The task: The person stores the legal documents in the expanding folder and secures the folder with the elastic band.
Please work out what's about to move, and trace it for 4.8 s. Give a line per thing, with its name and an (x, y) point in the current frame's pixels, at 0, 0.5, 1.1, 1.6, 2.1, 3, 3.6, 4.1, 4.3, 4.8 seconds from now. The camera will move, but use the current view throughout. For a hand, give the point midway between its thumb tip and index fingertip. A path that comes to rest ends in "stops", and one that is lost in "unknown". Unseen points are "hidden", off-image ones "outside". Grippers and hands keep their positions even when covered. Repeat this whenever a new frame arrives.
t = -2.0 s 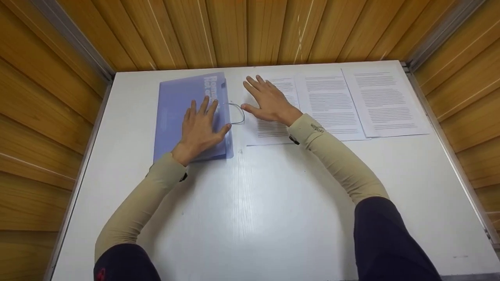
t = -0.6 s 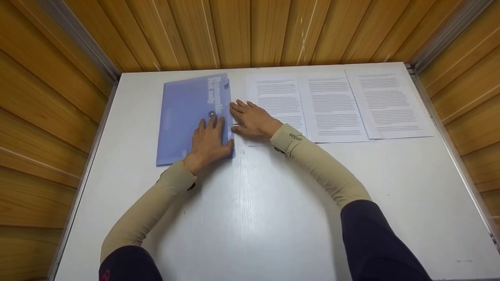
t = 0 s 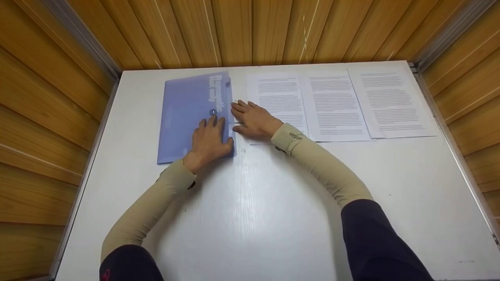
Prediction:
left hand: (231, 129) (229, 131) (222, 127) (209, 126) (194, 122) (177, 122) (178, 119) (180, 120) stops

